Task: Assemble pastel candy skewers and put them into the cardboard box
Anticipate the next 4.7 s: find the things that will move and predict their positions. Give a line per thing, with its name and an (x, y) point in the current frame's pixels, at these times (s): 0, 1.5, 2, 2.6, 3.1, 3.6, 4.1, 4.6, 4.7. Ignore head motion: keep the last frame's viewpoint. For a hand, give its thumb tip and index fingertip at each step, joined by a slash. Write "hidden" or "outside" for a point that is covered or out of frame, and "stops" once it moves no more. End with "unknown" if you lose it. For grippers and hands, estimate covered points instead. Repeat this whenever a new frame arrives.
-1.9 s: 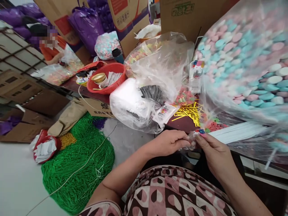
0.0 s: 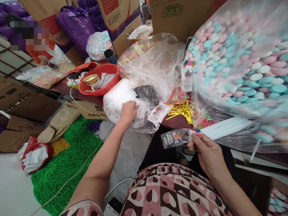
clear printed candy wrapper: (179, 137) (258, 153) (253, 130) (246, 128) (244, 138) (237, 140) (243, 153) (242, 146) (248, 141)
pastel candy skewer: hidden hidden outside outside outside outside (262, 165) (246, 156) (260, 154)
left hand: (137, 106)/(136, 107) (257, 147)/(233, 147) (253, 134)/(233, 139) (237, 129)/(227, 138) (232, 133)/(218, 139) (223, 133)/(212, 140) (229, 141)/(214, 146) (232, 127)/(228, 127) (228, 115)/(238, 117)
right hand: (191, 135)/(191, 135) outside/(276, 171) outside outside outside outside outside outside/(284, 184) outside/(277, 180)

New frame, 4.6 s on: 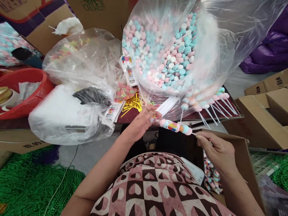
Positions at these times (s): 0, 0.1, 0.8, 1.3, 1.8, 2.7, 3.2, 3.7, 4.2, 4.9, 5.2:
clear printed candy wrapper: (164, 123) (161, 119) (157, 110) (148, 107) (148, 109) (159, 100) (159, 100) (156, 105) (144, 106) (146, 103) (151, 104)
pastel candy skewer: (176, 127) (174, 124) (163, 117) (153, 112) (152, 115) (160, 104) (160, 104) (157, 108) (146, 108) (147, 104) (151, 106)
left hand: (153, 111)/(156, 111) (140, 104)/(156, 102) (161, 107)/(161, 107) (155, 106)/(158, 107) (153, 108)/(157, 106) (159, 115)/(160, 113) (156, 113)/(159, 113) (157, 118)/(159, 121) (144, 101)/(148, 102) (160, 116)/(158, 116) (161, 117)/(160, 115)
right hand: (197, 136)/(194, 136) (194, 135)/(191, 135) (174, 133)/(169, 134) (167, 128)/(162, 130) (162, 131)/(157, 135) (165, 127)/(161, 121) (165, 126)/(161, 120) (164, 123)/(158, 118) (162, 126)/(158, 122) (160, 126)/(156, 128) (164, 121)/(162, 117)

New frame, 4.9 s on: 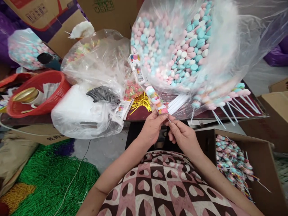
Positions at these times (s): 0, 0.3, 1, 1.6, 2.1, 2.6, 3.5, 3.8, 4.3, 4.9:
clear printed candy wrapper: (156, 100) (160, 101) (169, 103) (173, 103) (167, 103) (161, 102) (155, 100) (151, 102) (153, 100) (166, 113)
pastel candy skewer: (157, 101) (161, 103) (169, 104) (173, 103) (167, 103) (161, 103) (156, 103) (153, 104) (155, 105) (166, 114)
left hand: (170, 113)/(168, 113) (171, 114)/(170, 113) (176, 120)/(175, 115) (168, 114)/(165, 111) (164, 111)/(160, 110) (161, 116)/(162, 119) (167, 112)/(171, 112) (167, 113)/(172, 113) (167, 111)/(169, 102) (173, 127)/(172, 135)
right hand: (170, 123)/(165, 126) (174, 118)/(172, 115) (173, 115)/(171, 113) (170, 121)/(167, 124) (162, 122)/(163, 121) (165, 122)/(163, 124) (165, 127)/(161, 120) (166, 124)/(162, 125) (166, 127)/(163, 129) (179, 119)/(172, 110)

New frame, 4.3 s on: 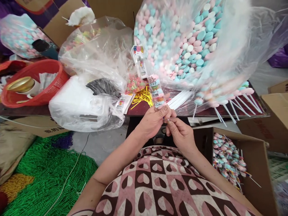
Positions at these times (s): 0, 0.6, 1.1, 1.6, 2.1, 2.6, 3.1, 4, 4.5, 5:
clear printed candy wrapper: (157, 94) (170, 107) (176, 105) (150, 96) (121, 92) (124, 91) (133, 88) (154, 95) (150, 90) (148, 89)
pastel candy skewer: (158, 99) (170, 109) (175, 106) (150, 97) (122, 93) (125, 92) (133, 90) (154, 97) (150, 92) (147, 93)
gold twist tie: hidden hidden hidden hidden (144, 96) (146, 91) (144, 101) (147, 114) (146, 104) (141, 109)
left hand: (172, 105)/(173, 97) (177, 121)/(175, 130) (171, 120)/(171, 128) (145, 109)/(146, 115) (122, 100)/(129, 107) (126, 100)/(132, 106) (137, 97)/(140, 103) (148, 111)/(146, 120) (142, 101)/(147, 111) (132, 92)/(141, 82)
right hand: (168, 121)/(165, 125) (184, 113)/(176, 105) (167, 115)/(168, 108) (149, 101)/(150, 103) (146, 96)/(146, 97) (150, 89)/(152, 93) (148, 101)/(147, 104) (145, 111)/(143, 102) (149, 104)/(150, 108) (146, 104)/(147, 107)

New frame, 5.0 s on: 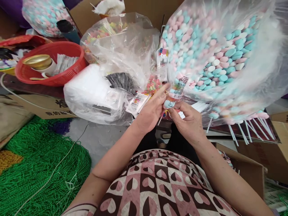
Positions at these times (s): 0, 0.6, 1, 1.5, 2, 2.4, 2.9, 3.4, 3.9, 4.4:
clear printed candy wrapper: (176, 93) (173, 108) (171, 112) (169, 123) (172, 122) (182, 112) (229, 159) hidden hidden hidden
pastel candy skewer: (174, 97) (171, 109) (171, 111) (170, 121) (170, 121) (182, 112) (229, 159) hidden hidden hidden
gold twist tie: (166, 111) (169, 109) (171, 108) (175, 105) (185, 113) (192, 120) hidden hidden hidden hidden
left hand: (166, 94)/(174, 85) (158, 92)/(175, 109) (165, 105)/(175, 124) (168, 109)/(169, 113) (176, 115)/(180, 116) (202, 120)/(200, 107) (198, 126)/(212, 129) (184, 114)/(188, 115) (142, 95)/(141, 95) (135, 94)/(134, 98)
right hand: (171, 108)/(170, 111) (176, 105)/(173, 106) (175, 106)/(171, 107) (176, 105)/(174, 106) (175, 122)/(169, 124) (196, 116)/(191, 118) (243, 155)/(236, 158) unknown

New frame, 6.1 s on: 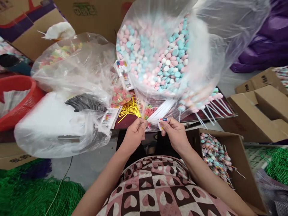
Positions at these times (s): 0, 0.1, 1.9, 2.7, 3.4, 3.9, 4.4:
clear printed candy wrapper: (154, 124) (157, 124) (159, 119) (160, 121) (164, 132) (151, 120) (149, 118)
pastel candy skewer: hidden hidden (199, 117) (187, 123) (170, 132) (160, 124) (154, 122)
right hand: (161, 121)/(164, 128) (165, 119)/(166, 130) (220, 126)/(218, 127) (214, 130)/(212, 129) (194, 136)/(190, 138) (178, 133)/(175, 136) (165, 137)/(160, 137)

